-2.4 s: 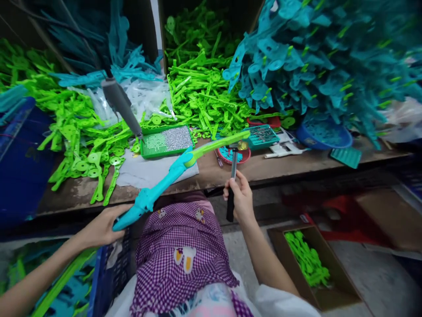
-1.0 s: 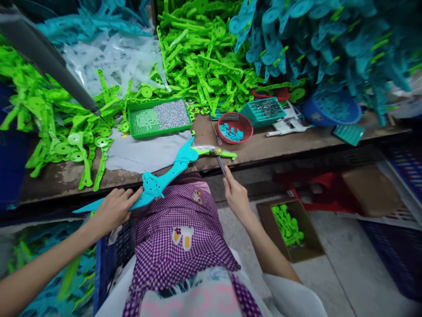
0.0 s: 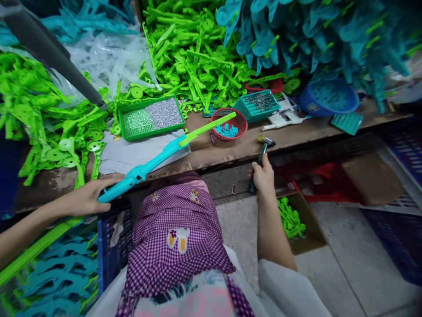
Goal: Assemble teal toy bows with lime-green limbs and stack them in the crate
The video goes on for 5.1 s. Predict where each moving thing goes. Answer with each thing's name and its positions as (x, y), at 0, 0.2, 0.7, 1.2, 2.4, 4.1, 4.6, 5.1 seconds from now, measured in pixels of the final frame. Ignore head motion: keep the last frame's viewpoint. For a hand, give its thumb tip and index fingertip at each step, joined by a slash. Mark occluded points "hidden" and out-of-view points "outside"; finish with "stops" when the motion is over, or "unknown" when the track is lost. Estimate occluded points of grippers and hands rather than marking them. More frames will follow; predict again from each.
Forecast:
teal toy bow with lime-green limbs: (137, 175) (140, 177) (147, 194) (149, 209) (80, 263) (72, 256) (91, 226) (101, 226)
small black-handled hammer: (243, 149) (248, 146) (227, 156) (227, 156) hidden hidden hidden hidden
left hand: (107, 198)/(126, 179) (109, 205)/(129, 185) (121, 216)/(136, 199) (125, 241)/(139, 223) (111, 224)/(108, 228) unknown

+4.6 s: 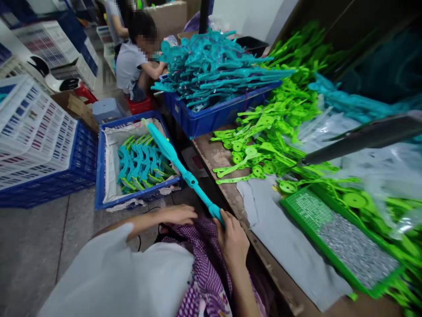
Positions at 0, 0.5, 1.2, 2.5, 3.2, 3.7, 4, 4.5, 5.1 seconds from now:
teal toy bow with lime-green limbs: (190, 180) (199, 194) (147, 144) (156, 145) (168, 156) (168, 156) (168, 156) (168, 156) hidden
teal bow half-shell with wires and LEDs: hidden hidden hidden hidden (210, 54) outside (273, 81) (334, 245) outside
left hand: (198, 221)/(195, 214) (174, 164)/(177, 162) (182, 197)/(180, 191) (165, 130)/(163, 126) (224, 59)/(215, 57) (218, 59)/(216, 46) (231, 164)/(218, 160) (236, 247)/(247, 245) (374, 287)/(372, 278)
right hand: (217, 220)/(220, 210) (230, 240)/(232, 233) (174, 176)/(175, 169) (208, 216)/(205, 216) (239, 237)/(230, 231) (243, 234)/(233, 227) (271, 200)/(266, 184) (289, 227)/(272, 220) (375, 281)/(347, 282)

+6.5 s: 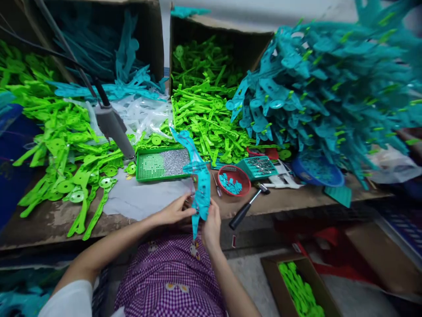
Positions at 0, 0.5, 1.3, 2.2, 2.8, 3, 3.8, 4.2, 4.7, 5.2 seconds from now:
teal bow half-shell with wires and LEDs: (196, 167) (178, 152) (180, 153) (181, 152) (178, 148) (177, 150) (173, 150) (162, 175) (190, 146) (182, 154)
left hand: (196, 211)/(197, 196) (187, 191)/(182, 179) (188, 193)/(184, 179) (186, 191)/(183, 178) (174, 187)/(174, 175) (172, 188)/(172, 173) (174, 188)/(172, 173) (163, 223)/(163, 209) (197, 183)/(193, 171) (187, 188)/(184, 175)
right hand: (210, 206)/(207, 198) (233, 166)/(231, 165) (258, 164)/(258, 162) (255, 171)/(253, 170) (187, 181)/(186, 181) (178, 172)/(178, 172) (179, 171)/(177, 172) (169, 208)/(162, 204) (199, 168)/(196, 166) (191, 172)/(189, 170)

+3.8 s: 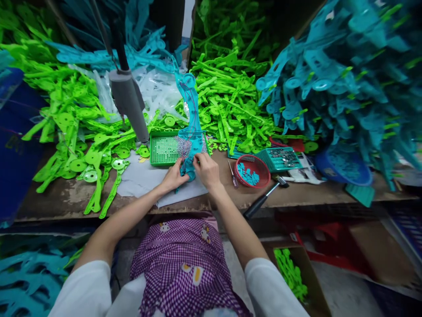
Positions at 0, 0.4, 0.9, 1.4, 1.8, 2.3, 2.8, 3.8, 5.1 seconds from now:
teal bow half-shell with wires and LEDs: (192, 133) (179, 160) (215, 129) (201, 139) (198, 137) (198, 140) (198, 136) (197, 137) (177, 179)
left hand: (189, 175)/(188, 159) (179, 209)/(178, 195) (217, 171)/(212, 158) (203, 175)/(200, 162) (203, 174)/(199, 161) (204, 174)/(199, 164) (205, 175)/(200, 163) (202, 175)/(198, 160) (112, 151)/(110, 148)
right hand: (197, 157)/(194, 158) (187, 195)/(179, 190) (223, 155)/(219, 152) (211, 159)/(209, 156) (205, 160)/(202, 158) (281, 153)/(279, 153) (245, 155)/(242, 156) (205, 162)/(200, 159) (191, 176)/(186, 169)

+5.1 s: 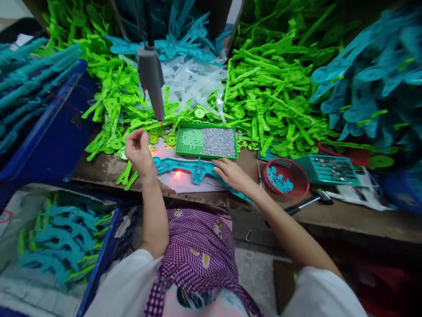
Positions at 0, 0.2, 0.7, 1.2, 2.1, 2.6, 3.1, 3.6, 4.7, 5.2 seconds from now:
left hand: (145, 133)/(144, 130) (170, 159)/(168, 152) (159, 160)/(157, 161) (156, 178)/(156, 178) (224, 192)/(227, 184) (233, 182)/(234, 177) (227, 185)/(229, 184) (179, 208)/(183, 201) (209, 176)/(221, 172) (217, 177)/(221, 179)
right hand: (212, 169)/(208, 162) (207, 180)/(203, 172) (206, 184)/(201, 177) (215, 179)/(215, 170) (229, 184)/(227, 181) (236, 181)/(234, 175) (233, 185)/(232, 182) (235, 187)/(233, 185) (321, 187)/(315, 191) (229, 198)/(242, 163)

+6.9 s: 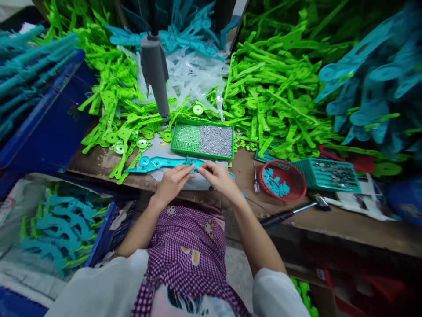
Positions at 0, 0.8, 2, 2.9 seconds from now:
teal bow half-shell with wires and LEDs: (189, 166) (188, 166) (193, 173) (194, 171)
left hand: (193, 177)/(197, 167) (176, 171)/(173, 167) (187, 167)/(191, 169) (190, 174)/(192, 172)
right hand: (198, 167)/(198, 173) (198, 169)/(197, 167) (202, 173)/(201, 173) (201, 178)/(202, 175)

